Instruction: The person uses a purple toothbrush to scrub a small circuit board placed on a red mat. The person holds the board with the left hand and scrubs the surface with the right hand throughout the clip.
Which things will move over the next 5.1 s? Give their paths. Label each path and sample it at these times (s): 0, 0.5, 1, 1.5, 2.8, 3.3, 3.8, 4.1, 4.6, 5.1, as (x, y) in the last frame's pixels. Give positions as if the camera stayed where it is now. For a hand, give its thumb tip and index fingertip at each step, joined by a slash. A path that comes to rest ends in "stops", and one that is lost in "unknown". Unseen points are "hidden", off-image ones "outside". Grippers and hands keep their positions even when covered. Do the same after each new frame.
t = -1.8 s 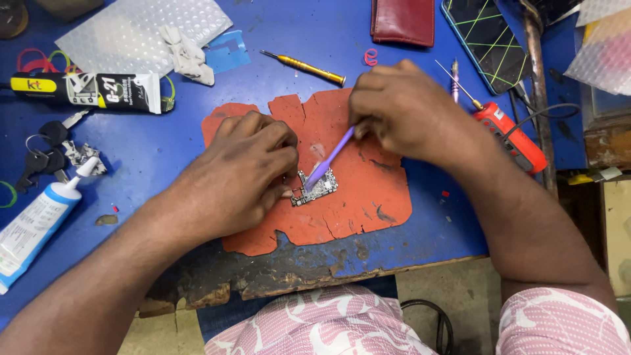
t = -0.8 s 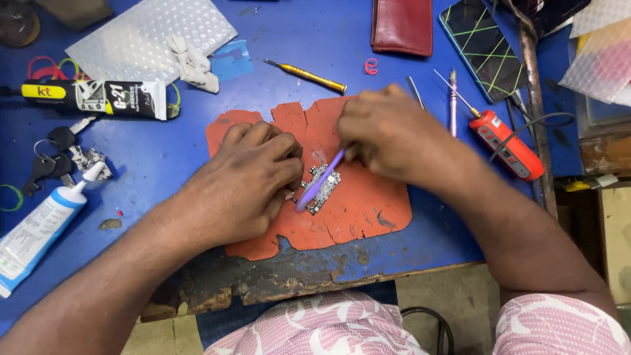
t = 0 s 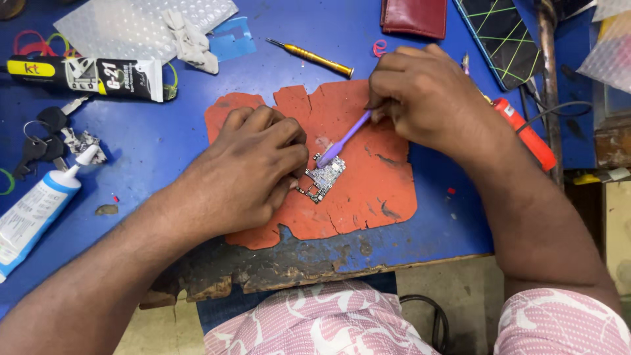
purple toothbrush: (346, 137) (326, 169) (344, 141) (328, 163) (329, 165) (346, 145) (331, 161) (338, 156) (341, 144) (328, 158)
right hand: (377, 119)/(375, 115) (368, 140)/(366, 135) (376, 120)/(376, 114) (366, 133)/(368, 130) (371, 143)/(369, 130) (371, 126)/(373, 115) (374, 135)/(372, 125) (375, 130)/(372, 122) (373, 130)/(371, 119) (369, 134)/(367, 127)

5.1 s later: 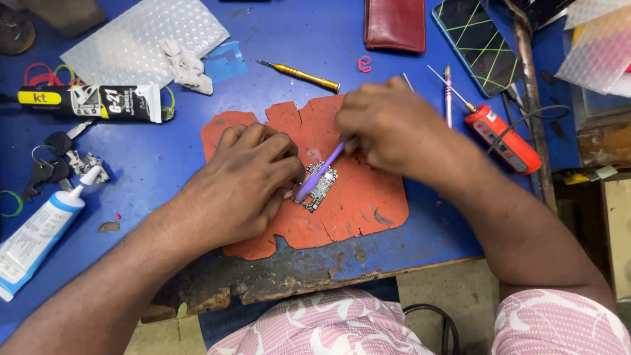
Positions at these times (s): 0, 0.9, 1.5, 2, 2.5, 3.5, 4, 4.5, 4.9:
purple toothbrush: (323, 170) (336, 155) (340, 157) (335, 164) (335, 170) (333, 180) (350, 158) (324, 173) (335, 156)
right hand: (361, 145)/(359, 138) (362, 135)/(366, 127) (366, 140)/(364, 127) (366, 137)/(365, 129) (366, 146)/(363, 137) (366, 150)/(364, 145) (371, 133)/(373, 126) (359, 144)/(358, 139) (365, 138)/(366, 129)

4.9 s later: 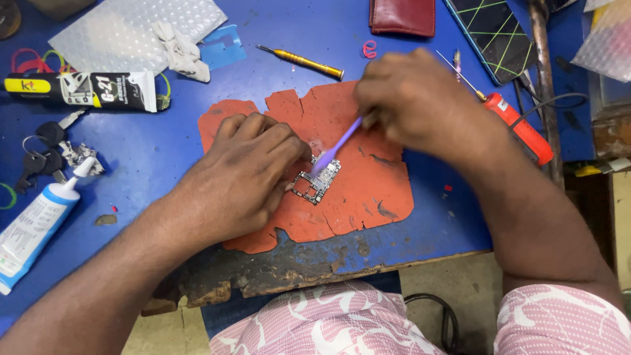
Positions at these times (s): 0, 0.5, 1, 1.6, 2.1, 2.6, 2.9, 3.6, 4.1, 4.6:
purple toothbrush: (339, 145) (332, 153) (334, 158) (322, 168) (343, 138) (324, 167) (326, 169) (334, 162) (350, 146) (334, 177)
left hand: (282, 184)/(303, 158) (282, 187)/(304, 157) (283, 188)/(305, 156) (282, 185)/(304, 157) (283, 185)/(305, 156) (284, 185)/(303, 158) (286, 184)/(299, 167) stops
right hand: (371, 126)/(372, 117) (372, 127)/(367, 123) (367, 135)/(366, 125) (362, 137)/(359, 131) (372, 113)/(371, 110) (365, 144)/(361, 132) (364, 137)/(365, 131) (375, 132)/(373, 124) (375, 121)/(374, 113) (373, 150)/(371, 141)

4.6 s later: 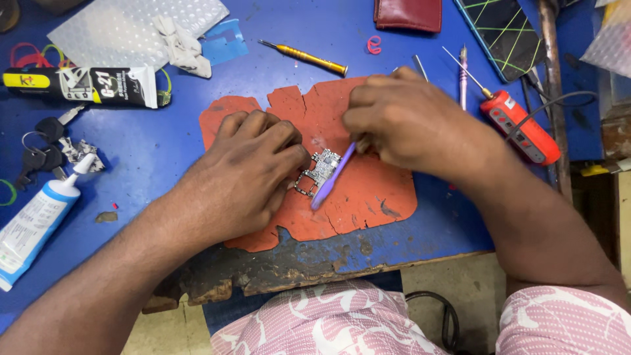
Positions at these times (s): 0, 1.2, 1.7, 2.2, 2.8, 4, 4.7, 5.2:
purple toothbrush: (336, 175) (346, 168) (358, 143) (327, 166) (329, 154) (330, 138) (317, 160) (325, 153)
small circuit board: (319, 175) (320, 176) (318, 177) (320, 177) (320, 177) (303, 196) stops
left hand: (288, 181)/(299, 163) (285, 182)/(297, 166) (286, 187)/(298, 167) (289, 191)/(303, 164) (289, 191)/(306, 154) (286, 354)/(278, 320) (254, 323)/(242, 291) (280, 291)/(259, 270)
right hand: (376, 147)/(374, 139) (377, 140)/(376, 131) (386, 113)/(388, 106) (368, 140)/(363, 130) (367, 124)/(364, 119) (362, 117)/(364, 110) (358, 129)/(352, 125) (358, 121)/(359, 118)

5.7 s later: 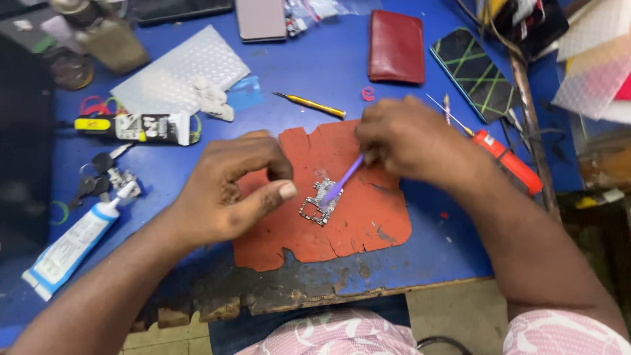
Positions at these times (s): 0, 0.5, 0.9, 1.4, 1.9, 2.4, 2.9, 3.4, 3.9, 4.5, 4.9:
purple toothbrush: (343, 181) (348, 187) (358, 178) (353, 190) (361, 179) (349, 186) (368, 172) (344, 192) (365, 178) (359, 180) (367, 181)
small circuit board: (322, 202) (338, 195) (340, 205) (339, 208) (335, 201) (335, 205) stops
left hand: (298, 195)/(289, 187) (314, 220)/(333, 170) (312, 220)/(333, 179) (303, 215)/(330, 189) (299, 204)/(330, 183) (300, 206)/(327, 185) (303, 204)/(317, 196) stops
right hand: (367, 164)/(369, 154) (391, 158)/(389, 154) (392, 160)/(392, 157) (383, 165)/(382, 160) (389, 167)/(384, 156) (386, 164)/(382, 154) (392, 153)/(390, 147) (385, 170)/(381, 167) (395, 162)/(395, 154) stops

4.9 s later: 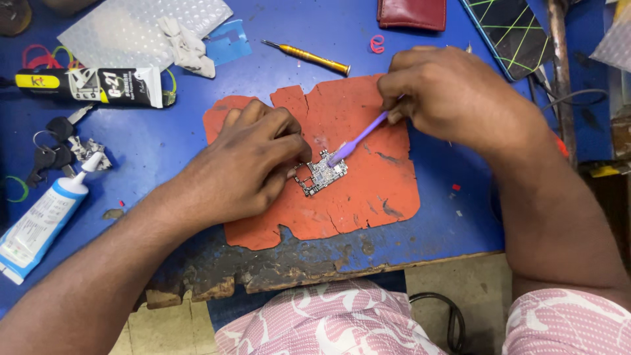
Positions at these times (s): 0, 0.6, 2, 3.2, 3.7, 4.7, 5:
purple toothbrush: (359, 139) (347, 162) (350, 162) (339, 173) (343, 155) (353, 104) (349, 90)
left hand: (286, 170)/(302, 161) (283, 171)/(303, 162) (288, 173)/(302, 162) (291, 176)/(304, 164) (290, 176)/(303, 165) (288, 174)/(302, 163) (316, 203)/(304, 150)
right hand: (388, 117)/(386, 107) (381, 135)/(377, 127) (384, 135)/(379, 126) (378, 142)/(372, 135) (378, 138)/(379, 119) (398, 81)/(393, 69) (392, 72)/(389, 61)

